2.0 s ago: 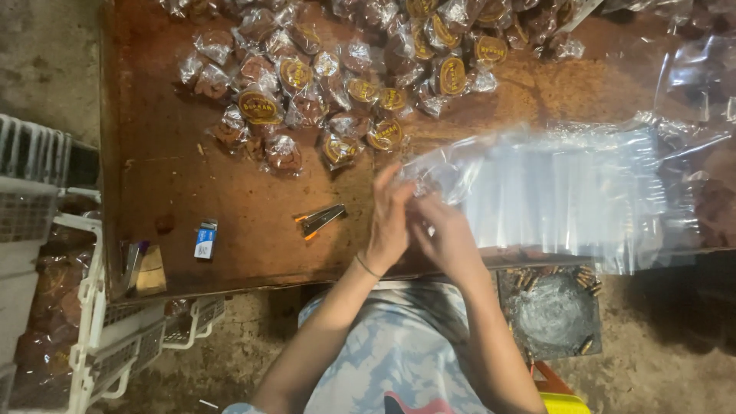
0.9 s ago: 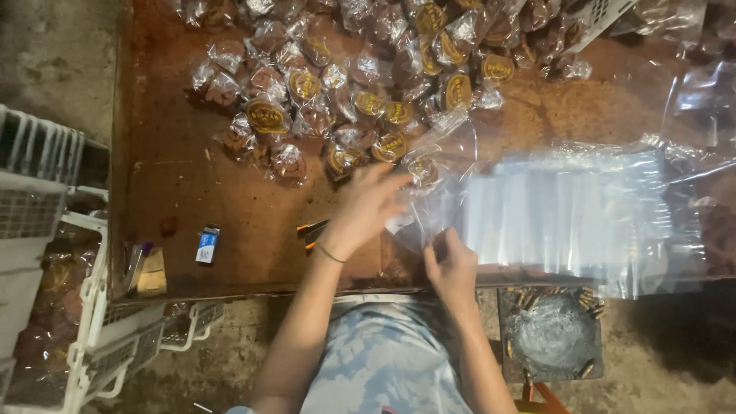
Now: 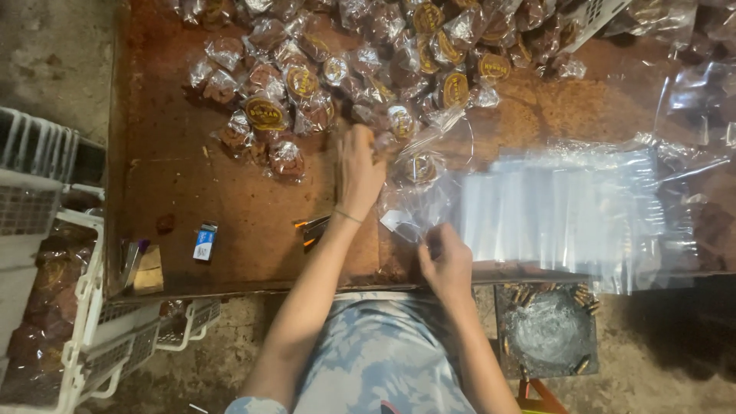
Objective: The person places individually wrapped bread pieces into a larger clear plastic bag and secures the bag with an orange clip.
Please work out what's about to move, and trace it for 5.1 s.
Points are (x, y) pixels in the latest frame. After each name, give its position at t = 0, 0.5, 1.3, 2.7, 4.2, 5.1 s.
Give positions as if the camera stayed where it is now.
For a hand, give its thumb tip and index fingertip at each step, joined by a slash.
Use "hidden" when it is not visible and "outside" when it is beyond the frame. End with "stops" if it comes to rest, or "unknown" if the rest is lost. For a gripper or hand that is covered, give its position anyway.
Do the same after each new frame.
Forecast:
clear plastic bag: (428, 178) (425, 173) (442, 170) (430, 173) (438, 179) (424, 183)
wrapped bread piece: (421, 168) (421, 168) (421, 168) hidden (468, 139) (463, 155)
wrapped bread piece: hidden hidden (404, 194) (414, 168) (440, 127) (433, 140)
wrapped bread piece: (377, 127) (362, 135) stops
left hand: (388, 154)/(371, 144) (358, 192)/(362, 174) (412, 214)/(386, 186) (425, 183)/(391, 162) (459, 178)/(460, 172) (312, 178)/(306, 152)
right hand: (425, 247)/(429, 240) (414, 210)/(415, 213) (403, 217)/(400, 218) (411, 238)/(417, 252) (422, 262)/(428, 272) (424, 246)/(435, 211)

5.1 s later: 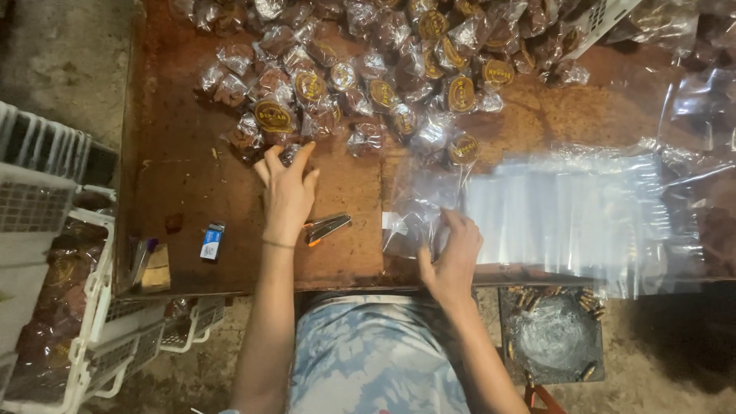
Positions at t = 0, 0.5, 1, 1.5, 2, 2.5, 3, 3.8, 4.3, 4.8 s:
wrapped bread piece: (366, 138) (366, 127) (384, 180) (400, 223) (428, 199) (427, 190) hidden hidden hidden (438, 177)
wrapped bread piece: (274, 116) (274, 116) (274, 116) (274, 116) (274, 116) (274, 116) (274, 116) (274, 116) (283, 123) (311, 142)
left hand: (319, 177)/(314, 152) (380, 141)/(360, 110) (391, 191)/(383, 157) (414, 237)/(410, 213) (436, 204)/(419, 183) (445, 200)/(422, 176) (418, 202)/(416, 205) (362, 186)/(371, 188) (313, 132)/(302, 111) (327, 153)/(308, 131)
right hand: (428, 246)/(440, 212) (434, 240)/(434, 218) (430, 241)/(426, 223) (412, 230)/(411, 228) (395, 247)/(397, 252) (422, 194)/(424, 184) (411, 166)/(420, 136) (409, 167)/(415, 132) (408, 164)/(416, 133) (428, 222)/(457, 162)

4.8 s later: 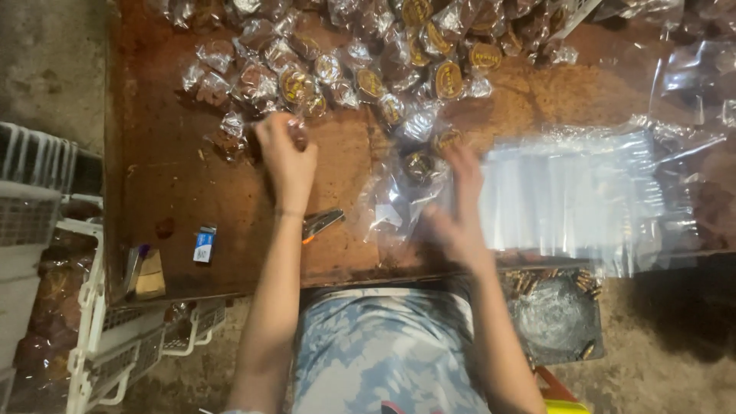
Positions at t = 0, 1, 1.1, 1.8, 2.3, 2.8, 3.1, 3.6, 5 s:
clear plastic bag: (414, 178) (426, 171) (428, 169) (432, 164) (436, 161) (438, 164) (425, 173) (425, 172) (430, 175)
wrapped bread piece: (449, 138) (449, 138) (449, 138) (449, 138) (449, 138) (475, 136) (472, 129) (468, 120) hidden
wrapped bread piece: (417, 127) (417, 127) (417, 127) (417, 127) (417, 127) (449, 120) (439, 116) hidden hidden
wrapped bread piece: (419, 167) (419, 167) (419, 167) (419, 167) (419, 167) (444, 153) hidden hidden hidden
wrapped bread piece: (293, 133) (414, 209) (417, 207) (419, 205) (428, 189) (435, 184) (426, 179) hidden hidden
left hand: (313, 144)/(292, 122) (403, 219)/(397, 196) (397, 211)/(398, 204) (409, 216)/(402, 205) (428, 196)/(410, 190) (441, 203)/(419, 189) (433, 199)/(416, 195) (431, 209)/(422, 186) (330, 94)/(328, 83)
right hand: (418, 209)/(445, 146) (400, 228)/(400, 229) (404, 227)/(405, 231) (409, 227)/(405, 230) (411, 231)/(409, 239) (408, 236)/(409, 246) (425, 159)/(430, 131) (427, 149)/(421, 138) (416, 154)/(427, 112)

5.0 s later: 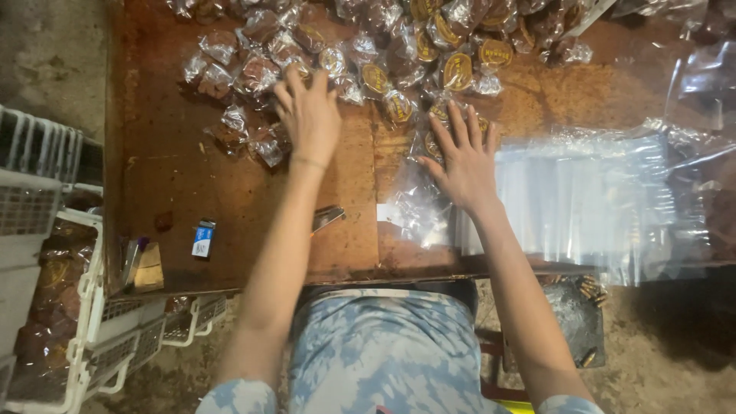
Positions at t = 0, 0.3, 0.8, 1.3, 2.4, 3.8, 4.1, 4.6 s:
clear plastic bag: (431, 178) (435, 175) (433, 175) (434, 178) (428, 166) (420, 166) (421, 159) (422, 167)
wrapped bread piece: (374, 78) (374, 78) (374, 78) (370, 82) (367, 241) hidden hidden (402, 160)
left hand: (332, 92)/(330, 81) (306, 87)/(317, 73) (378, 107)/(377, 72) (382, 96)/(382, 86) (367, 257)/(364, 230) (382, 210)/(375, 221) (381, 213)/(375, 225) (367, 199)/(362, 201)
right hand: (418, 156)/(431, 113) (421, 154)/(431, 113) (422, 154)/(432, 113) (422, 154)/(433, 114) (403, 227)/(402, 211) (407, 184)/(385, 156) (398, 166)/(386, 152) (444, 227)/(434, 196)

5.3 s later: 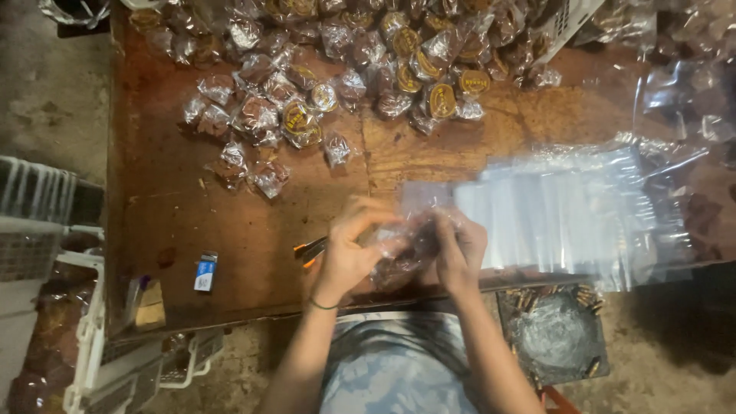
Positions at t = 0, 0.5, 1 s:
left hand: (405, 243)/(394, 212) (383, 244)/(400, 214) (380, 206)/(389, 217)
right hand: (447, 210)/(424, 239) (415, 230)/(422, 224) (423, 245)/(424, 221)

